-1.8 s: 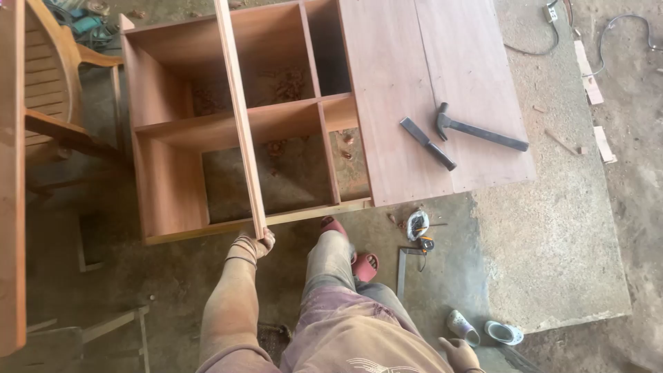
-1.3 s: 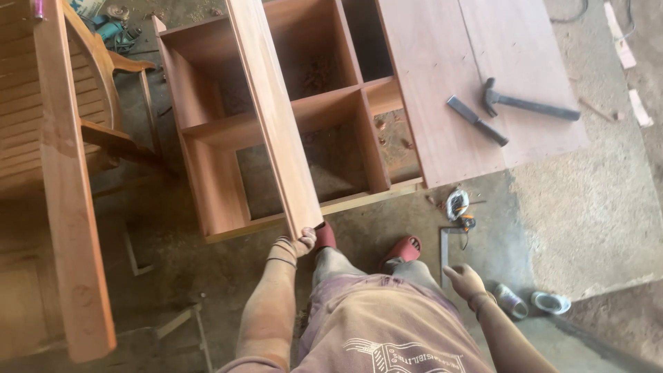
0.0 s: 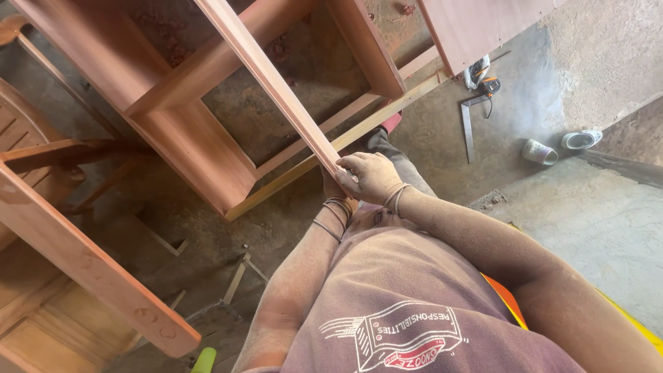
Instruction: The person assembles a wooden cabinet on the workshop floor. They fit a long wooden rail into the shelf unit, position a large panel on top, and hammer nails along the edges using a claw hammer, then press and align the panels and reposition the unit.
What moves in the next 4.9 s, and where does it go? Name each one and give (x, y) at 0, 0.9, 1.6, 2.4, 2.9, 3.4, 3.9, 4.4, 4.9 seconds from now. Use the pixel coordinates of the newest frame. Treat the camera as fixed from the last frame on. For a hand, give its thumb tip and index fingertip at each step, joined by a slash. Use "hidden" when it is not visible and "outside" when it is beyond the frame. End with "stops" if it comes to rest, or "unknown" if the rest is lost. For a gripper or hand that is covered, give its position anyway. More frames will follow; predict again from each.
long wooden panel: (259, 67) (240, 41) outside outside outside (337, 42) (555, 132) outside outside
left hand: (320, 157)/(345, 147) (320, 156)/(343, 159) (316, 139)/(342, 144) (322, 140)/(343, 155) (281, 159)/(283, 164) (203, 32)/outside (441, 145)/(434, 129) (453, 143)/(447, 118) outside
right hand: (337, 175)/(338, 165) (269, 82)/(287, 83) (295, 119)/(286, 79) (286, 108)/(285, 85) (303, 71)/(303, 58) (490, 123)/(471, 98) outside outside (639, 43)/(659, 26)

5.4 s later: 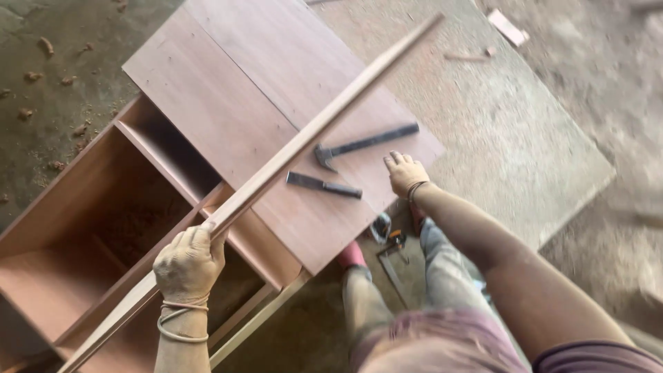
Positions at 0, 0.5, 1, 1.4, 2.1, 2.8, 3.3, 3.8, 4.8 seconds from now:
long wooden panel: (243, 202) (270, 180) (285, 179) (283, 180) (279, 156) (289, 176) (284, 180) (299, 192) (300, 195)
black claw hammer: (360, 144) (397, 119) (374, 146) (393, 171) (328, 207) (445, 265) (544, 257) (553, 256) (557, 268)
wood chisel: (324, 185) (324, 185) (324, 185) (324, 185) (313, 179) (416, 230) (531, 256) (522, 238) (534, 250)
left hand: (223, 226)/(209, 226) (244, 211)/(238, 201) (254, 202)/(251, 198) (249, 203)/(245, 196) (250, 189)/(242, 181) (277, 226)/(272, 187) (297, 236)/(293, 205) (326, 257)/(325, 221) (405, 147)/(404, 120)
right hand: (391, 174)/(386, 156) (371, 138)/(361, 132) (387, 152)/(382, 140) (418, 183)/(424, 174) (344, 202)/(343, 192) (472, 274)/(459, 249) (539, 297)/(556, 298) (524, 280)/(530, 282) (538, 298)/(540, 303)

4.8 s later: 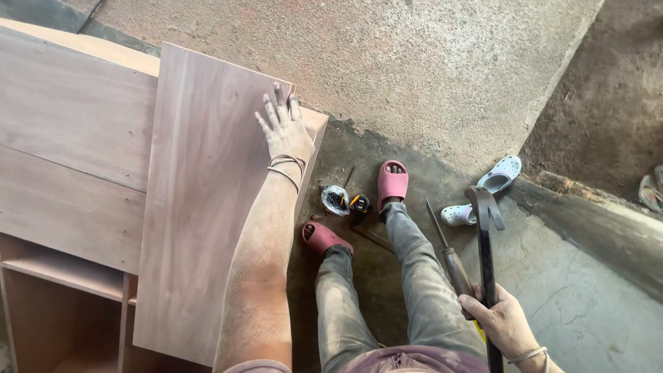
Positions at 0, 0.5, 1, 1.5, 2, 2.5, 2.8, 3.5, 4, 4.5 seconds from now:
long wooden panel: (207, 207) (203, 162) (229, 192) (220, 203) (220, 203) (210, 196) (236, 153) (198, 158) stops
black claw hammer: (486, 264) (520, 262) (417, 298) (336, 326) (320, 331) (358, 323) (341, 331) (271, 360) (268, 349) (263, 319)
wood chisel: (450, 254) (436, 284) outside outside outside outside outside outside outside outside
left hand: (301, 130)/(289, 93) (268, 218)/(260, 182) (224, 348)/(206, 324) (213, 358)/(191, 351) (223, 338)/(198, 337) (178, 339)/(164, 343) (222, 317)/(218, 315) outside outside outside
right hand: (464, 298)/(470, 300) (482, 296)/(488, 296) (402, 335)/(409, 327) (342, 369)/(350, 358) (331, 370)/(339, 359) (363, 370)/(377, 359) outside/(358, 363) outside outside (282, 352)/(290, 340)

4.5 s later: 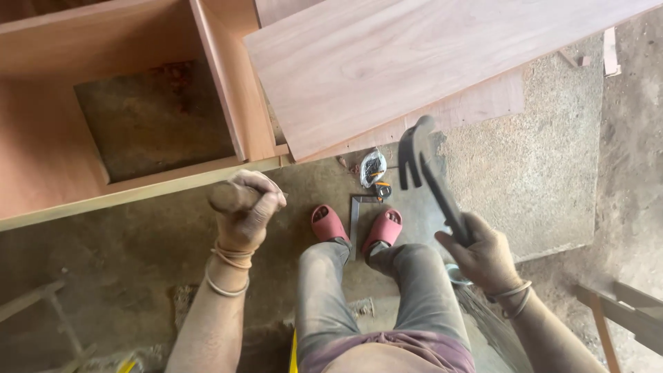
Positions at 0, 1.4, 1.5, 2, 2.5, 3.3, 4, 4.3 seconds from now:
black claw hammer: (440, 194) (495, 248) (483, 266) (356, 333) (314, 370) (393, 371) outside outside
wood chisel: (236, 197) (169, 246) (175, 224) (469, 267) outside (513, 290) (476, 278) (474, 275)
left hand: (274, 193)/(270, 191) (241, 216)/(228, 202) (253, 225)/(252, 202) (471, 297)/(459, 269) outside (498, 312)/(502, 291) (473, 297)/(469, 279) (469, 294)/(467, 279)
right hand: (439, 237)/(453, 231) (490, 284)/(496, 279) (469, 299)/(474, 297) (335, 346)/(331, 347) outside outside outside outside

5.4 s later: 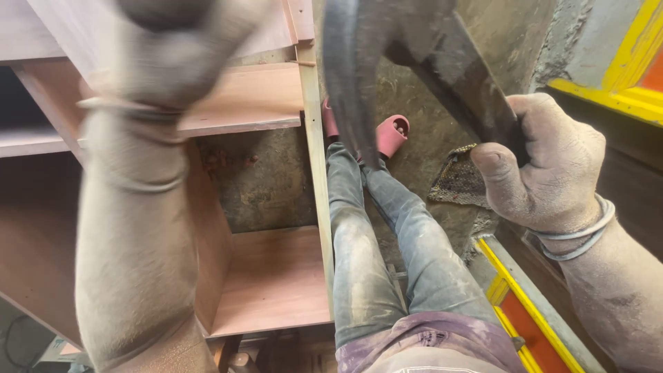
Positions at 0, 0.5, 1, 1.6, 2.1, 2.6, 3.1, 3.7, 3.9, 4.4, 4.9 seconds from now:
long wooden panel: (73, 26) outside outside outside outside outside outside outside outside outside outside
black claw hammer: (456, 78) (483, 79) (465, 66) (497, 69) (533, 69) (555, 81) (552, 46) outside outside outside outside
wood chisel: (166, 12) (70, 117) (148, 93) (179, 86) outside outside outside outside outside outside outside
left hand: (289, 46)/(265, 7) (127, 68)/(49, 67) (190, 97)/(124, 97) (208, 91)/(179, 91) outside (256, 52)/(242, 41) outside outside outside outside outside
right hand: (468, 150)/(500, 117) (487, 147)/(501, 123) (475, 124)/(487, 107) (490, 126)/(506, 116) (521, 128)/(533, 117) (538, 129)/(549, 123) (538, 97)/(550, 90) (484, 4)/(498, 13) outside outside outside

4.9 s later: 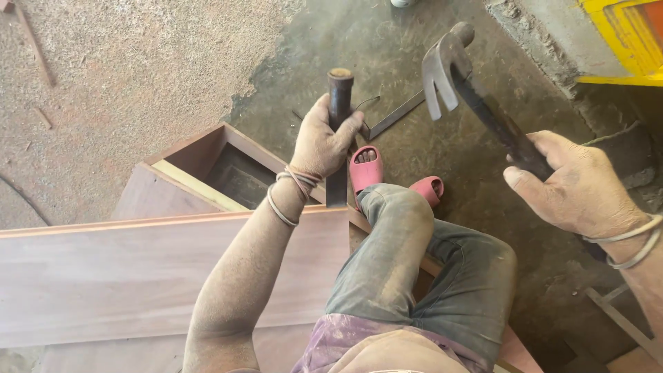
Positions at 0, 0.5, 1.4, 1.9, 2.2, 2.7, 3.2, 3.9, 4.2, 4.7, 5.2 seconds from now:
black claw hammer: (492, 116) (446, 100) (424, 107) (404, 128) (401, 126) (420, 110) (438, 84) (379, 132) (406, 111) (397, 92) (368, 114)
wood chisel: (338, 140) (344, 148) (345, 150) (342, 149) (339, 149) (317, 151) (323, 155) (325, 155) (310, 145) (316, 156) (307, 159)
left hand: (359, 116)/(352, 111) (369, 141)/(359, 136) (365, 144)/(354, 139) (364, 145)/(357, 142) (363, 140)/(354, 136) (340, 140)/(326, 143) (345, 145)/(332, 146) (348, 149)/(336, 145) (337, 142)/(322, 148) (337, 147)/(323, 149) (327, 149)/(317, 152)
right hand: (510, 172)/(518, 151) (478, 151)/(483, 112) (471, 157)/(471, 121) (455, 165)/(461, 138) (449, 165)/(450, 137) (467, 159)/(464, 125) (467, 136)/(466, 95) (431, 169)/(429, 141) (452, 161)/(450, 129) (448, 143)/(448, 106) (424, 155)/(419, 128)

